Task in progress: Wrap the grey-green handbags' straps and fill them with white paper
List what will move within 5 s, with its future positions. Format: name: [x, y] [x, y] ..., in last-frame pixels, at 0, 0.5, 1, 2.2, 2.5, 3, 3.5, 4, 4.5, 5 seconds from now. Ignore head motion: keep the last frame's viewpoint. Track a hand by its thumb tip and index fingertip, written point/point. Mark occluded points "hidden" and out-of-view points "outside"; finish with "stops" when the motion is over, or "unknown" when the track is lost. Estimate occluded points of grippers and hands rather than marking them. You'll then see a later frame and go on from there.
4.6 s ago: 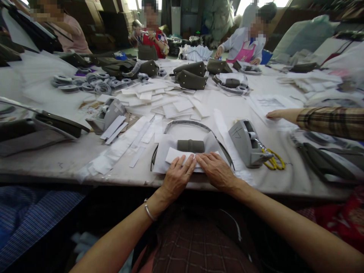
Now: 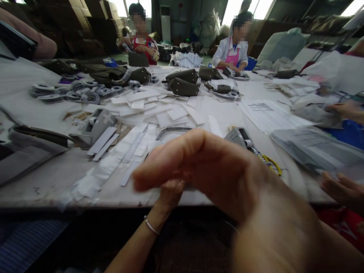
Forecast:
white foam pad: hidden [184, 165] [184, 165] [178, 146] [172, 147] [171, 147] [177, 155] [183, 164] [181, 164] [180, 167]
thin white paper strip: [215, 127] [215, 127] [215, 127] [223, 162] [215, 165] [204, 178] [199, 196] [199, 196] [192, 140] [187, 132]

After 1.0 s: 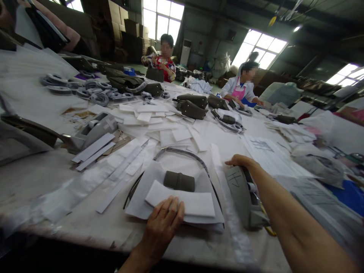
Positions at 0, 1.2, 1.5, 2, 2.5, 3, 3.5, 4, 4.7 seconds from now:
white foam pad: [181, 201] [180, 178] [173, 177] [172, 177] [176, 187] [181, 200] [178, 200] stops
thin white paper strip: [222, 182] [229, 213] [222, 219] [202, 225] [193, 257] [193, 257] [193, 170] [190, 159] [192, 159]
left hand: [176, 214]/[184, 204] [164, 198]/[171, 184] [167, 197]/[168, 180] [167, 197]/[169, 180] [169, 204]/[180, 193] [178, 212]/[185, 202] [175, 213]/[182, 204] [174, 216]/[181, 206] [173, 217]/[183, 207]
right hand: [225, 161]/[232, 160] [235, 227]/[230, 222] [222, 215]/[221, 208] [205, 191]/[206, 178] [213, 185]/[211, 177] [199, 189]/[193, 181] [193, 173]/[192, 176] [189, 166]/[191, 163] [192, 162]/[191, 162]

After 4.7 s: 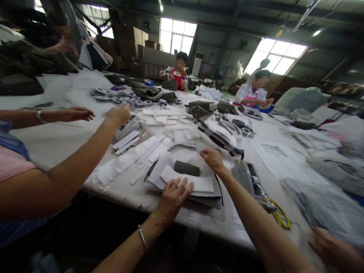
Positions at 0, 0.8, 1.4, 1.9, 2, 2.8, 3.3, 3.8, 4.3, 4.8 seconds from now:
white foam pad: [187, 180] [178, 177] [176, 179] [175, 178] [175, 178] [178, 180] [177, 180] [176, 181] [176, 179] [186, 181]
thin white paper strip: [201, 150] [202, 158] [205, 163] [203, 177] [203, 177] [206, 181] [205, 179] [205, 183] [206, 183] [207, 189]
left hand: [184, 193]/[193, 185] [202, 185]/[198, 186] [203, 184]/[201, 175] [202, 182]/[198, 172] [201, 182]/[198, 172] [194, 181]/[200, 184] [196, 183]/[198, 187] [196, 183]/[198, 186] [196, 186]/[202, 188] [196, 200]/[204, 198]
right hand: [201, 154]/[200, 155] [200, 160]/[198, 161] [209, 156]/[207, 157] [204, 182]/[203, 186] [205, 183]/[203, 185] [211, 172]/[203, 167] [207, 167]/[207, 167] [209, 175]/[202, 173] [204, 202]/[200, 199] [211, 224]/[206, 223]

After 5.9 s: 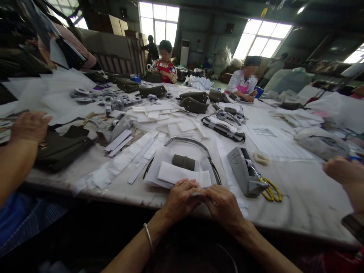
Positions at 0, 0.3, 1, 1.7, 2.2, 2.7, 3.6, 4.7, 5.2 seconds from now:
thin white paper strip: [201, 191] [200, 189] [203, 184] [202, 179] [201, 171] [203, 175] [202, 175] [206, 181] [205, 178]
left hand: [199, 198]/[203, 191] [197, 189]/[202, 190] [193, 184]/[198, 185] [198, 181]/[198, 182] [209, 196]/[202, 189] [205, 195]/[205, 186] stops
right hand: [203, 195]/[200, 198] [197, 172]/[193, 174] [204, 191]/[200, 180] [200, 174]/[203, 177] [197, 176]/[202, 179] unknown

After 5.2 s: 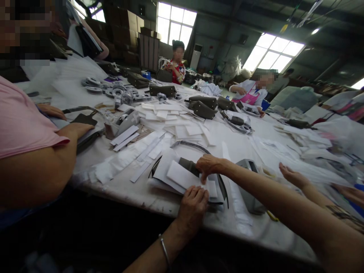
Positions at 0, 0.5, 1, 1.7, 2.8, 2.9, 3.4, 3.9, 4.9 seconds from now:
white foam pad: [187, 179] [182, 177] [181, 178] [182, 177] [197, 182] [197, 184] [198, 182] [197, 179] [191, 179]
thin white paper strip: [210, 187] [211, 186] [211, 186] [210, 186] [214, 182] [213, 183] [214, 182] [214, 178] [209, 178]
left hand: [207, 202]/[210, 193] [205, 201]/[207, 198] [168, 180]/[172, 170] [158, 171]/[168, 167] [169, 186]/[179, 179] [170, 187]/[179, 179] [175, 193]/[180, 182] [173, 184]/[181, 175] [173, 187]/[179, 180]
right hand: [202, 179]/[204, 170] [193, 176]/[190, 176] [184, 191]/[182, 176] [185, 193]/[183, 175] [187, 192]/[181, 177] [185, 193]/[180, 178] [190, 189]/[180, 178] [184, 189]/[181, 174] [176, 147]/[177, 151]

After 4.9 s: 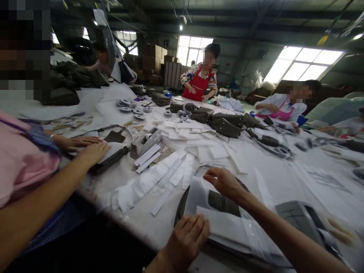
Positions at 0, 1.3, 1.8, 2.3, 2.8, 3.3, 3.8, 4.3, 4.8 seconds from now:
grey-green handbag in white tissue: [222, 212] [228, 216] [230, 214] [224, 195] [224, 191] [223, 188] [218, 185] [224, 190] [233, 225]
white foam pad: [226, 226] [234, 227] [231, 217] [216, 188] [215, 184] [212, 183] [209, 180] [213, 185] [243, 239]
thin white paper strip: [254, 231] [260, 233] [257, 222] [238, 185] [237, 179] [235, 179] [227, 171] [236, 180] [274, 254]
thin white paper strip: [264, 193] [264, 193] [264, 193] [264, 193] [269, 257] [242, 242] [228, 224] outside outside
left hand: [203, 233]/[210, 223] [203, 234]/[212, 226] [190, 223]/[207, 215] [192, 214]/[191, 201] [192, 212]/[189, 200] [189, 212]/[187, 199] [190, 210]/[184, 197] [192, 213]/[189, 200] [205, 234]/[216, 227]

